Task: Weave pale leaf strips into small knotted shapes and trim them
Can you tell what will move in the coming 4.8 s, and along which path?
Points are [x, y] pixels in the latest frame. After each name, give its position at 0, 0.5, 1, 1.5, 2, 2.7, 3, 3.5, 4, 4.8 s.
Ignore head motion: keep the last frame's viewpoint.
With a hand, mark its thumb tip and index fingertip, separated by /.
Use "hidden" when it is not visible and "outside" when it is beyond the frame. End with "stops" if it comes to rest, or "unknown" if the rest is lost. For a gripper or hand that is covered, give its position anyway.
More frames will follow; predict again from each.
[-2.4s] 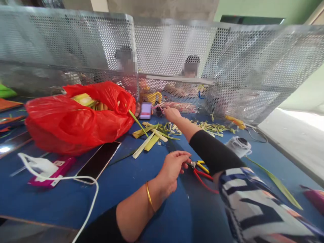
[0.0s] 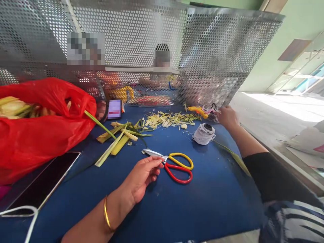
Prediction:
pale leaf strip: [109, 150] [109, 150] [109, 150] [109, 150] [109, 150] [115, 142] [129, 134] [154, 146] [141, 139] [131, 144]
pile of pale leaf scraps: [168, 120] [168, 120] [168, 120] [148, 119] [146, 121] [157, 120] stops
left hand: [162, 162]/[164, 160] [161, 158]/[160, 158] [160, 159]/[160, 158] [159, 159]/[160, 159] [158, 158]/[159, 158] [109, 149]/[110, 145] [133, 133]/[132, 138] [155, 149]/[149, 152] [148, 142]/[144, 149] [144, 138]/[145, 145]

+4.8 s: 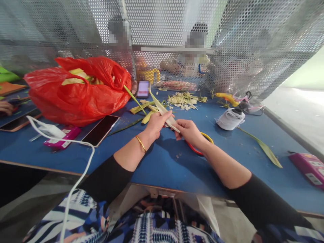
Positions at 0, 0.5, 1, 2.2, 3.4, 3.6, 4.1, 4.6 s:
pale leaf strip: [163, 111] [161, 113] [169, 116] [171, 136] [176, 142] [172, 142] [170, 141] [168, 139]
left hand: [172, 111]/[173, 117] [156, 96]/[158, 106] unknown
right hand: [168, 124]/[174, 131] [172, 121]/[178, 127] [182, 117]/[184, 121] [179, 119]/[183, 123] [176, 118]/[181, 123] [177, 119]/[181, 122] [177, 118]/[181, 123] [171, 121]/[177, 124]

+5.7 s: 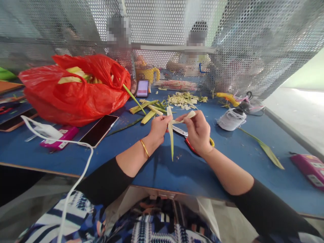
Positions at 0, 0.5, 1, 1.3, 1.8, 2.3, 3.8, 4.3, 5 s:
pale leaf strip: [171, 132] [162, 121] [165, 127] [170, 138] [164, 149] [157, 110] hidden hidden hidden
pale leaf strip: [182, 119] [165, 151] [188, 149] [175, 140] [168, 132] hidden [181, 113] stops
pale leaf strip with curled tip: [155, 110] [155, 110] [155, 110] [155, 110] [155, 110] hidden [176, 125] [176, 127] [174, 129]
left hand: [172, 117]/[171, 121] [164, 112]/[162, 116] [168, 113]/[167, 114] [179, 120]/[180, 124] [182, 126]/[183, 128] [159, 110]/[160, 111] [171, 112]/[171, 114] [172, 112]/[171, 113] [174, 110]/[173, 113]
right hand: [184, 119]/[185, 121] [186, 180]/[188, 195] [210, 125]/[206, 134] [177, 113]/[182, 117] [173, 117]/[177, 115] unknown

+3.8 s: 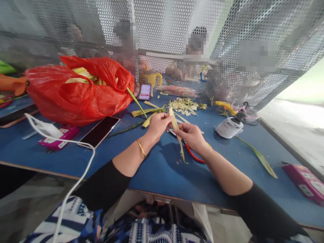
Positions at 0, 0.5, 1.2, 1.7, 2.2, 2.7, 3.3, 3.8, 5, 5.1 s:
pale leaf strip with curled tip: [177, 130] [177, 132] [175, 134] [179, 129] [184, 124] [187, 123] [223, 106] [199, 115] [192, 116] [196, 113]
thin pale leaf strip: hidden hidden hidden hidden [176, 123] [161, 109] [170, 114] [181, 120] [177, 119] [176, 116]
left hand: [172, 117]/[173, 120] [173, 117]/[173, 118] [176, 116]/[175, 119] [187, 126]/[180, 127] [177, 123]/[177, 125] [162, 112]/[160, 114] [167, 113]/[168, 117] [175, 119]/[175, 121] [175, 113]/[170, 116] [169, 109]/[164, 112]
right hand: [171, 130]/[177, 134] [175, 131]/[175, 131] [175, 134]/[174, 132] [178, 128]/[181, 130] [181, 123]/[185, 128] [184, 121]/[186, 125] [218, 104]/[216, 113] [189, 118]/[194, 123] [184, 122]/[190, 126] [186, 120]/[194, 125]

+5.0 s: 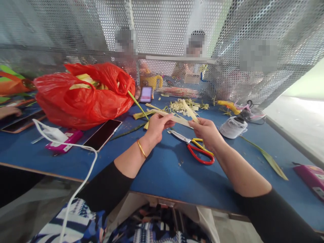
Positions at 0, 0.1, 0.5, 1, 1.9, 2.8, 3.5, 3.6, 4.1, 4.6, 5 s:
red and yellow handled scissors: [193, 145] [193, 145] [193, 145] [193, 145] [193, 145] [194, 131] [192, 134] [193, 135] [191, 135] [190, 142] [192, 143]
pale leaf strip with curled tip: [193, 116] [197, 113] [202, 115] [191, 120] [182, 139] [174, 150] [174, 150] [174, 150] [174, 150] [174, 150] [180, 136]
thin pale leaf strip: [178, 120] [177, 118] [175, 115] [180, 124] [155, 128] [155, 130] [157, 134] [158, 134] [157, 134] [156, 129] [158, 132]
left hand: [176, 114]/[171, 117] [169, 111]/[164, 114] [152, 108]/[150, 110] [182, 126]/[181, 132] [164, 113]/[162, 112] [168, 115]/[167, 115] [170, 118]/[169, 119] [171, 118]/[169, 119] [170, 114]/[167, 118] [161, 111]/[165, 114] [169, 114]/[168, 119]
right hand: [185, 122]/[192, 126] [187, 121]/[195, 125] [191, 118]/[197, 125] [184, 126]/[185, 128] [175, 136]/[175, 138] [185, 137]/[185, 130] [181, 137]/[181, 138] [181, 136]/[181, 138] [180, 137]/[183, 138] [184, 141]/[185, 140] [183, 139]/[183, 142]

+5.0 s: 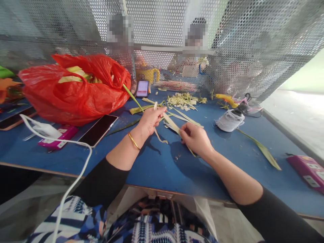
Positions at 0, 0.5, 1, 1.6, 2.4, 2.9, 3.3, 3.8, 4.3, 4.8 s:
red and yellow handled scissors: [188, 136] [191, 138] [191, 138] [191, 138] [188, 136] [188, 126] [189, 128] [188, 129] [188, 134] [184, 139]
pale leaf strip with curled tip: [177, 130] [179, 127] [173, 138] [178, 140] [164, 122] [154, 115] [156, 117] [157, 121] [156, 126] [163, 127]
thin pale leaf strip: [155, 127] [162, 131] [165, 132] [166, 136] [155, 132] [146, 125] [148, 130] [148, 130] [149, 127] [158, 122]
left hand: [166, 108]/[165, 113] [175, 115]/[175, 118] [180, 119]/[181, 125] [188, 125]/[184, 130] [170, 116]/[169, 118] [161, 110]/[160, 112] [167, 115]/[164, 118] [167, 117]/[164, 119] [164, 110]/[164, 112] [173, 113]/[170, 114]
right hand: [180, 133]/[180, 136] [182, 130]/[184, 133] [182, 121]/[184, 126] [186, 121]/[190, 126] [194, 144]/[184, 131] [183, 135]/[182, 126] [180, 131]/[182, 129] [180, 133]/[180, 131] [184, 136]/[185, 130] [169, 123]/[173, 126]

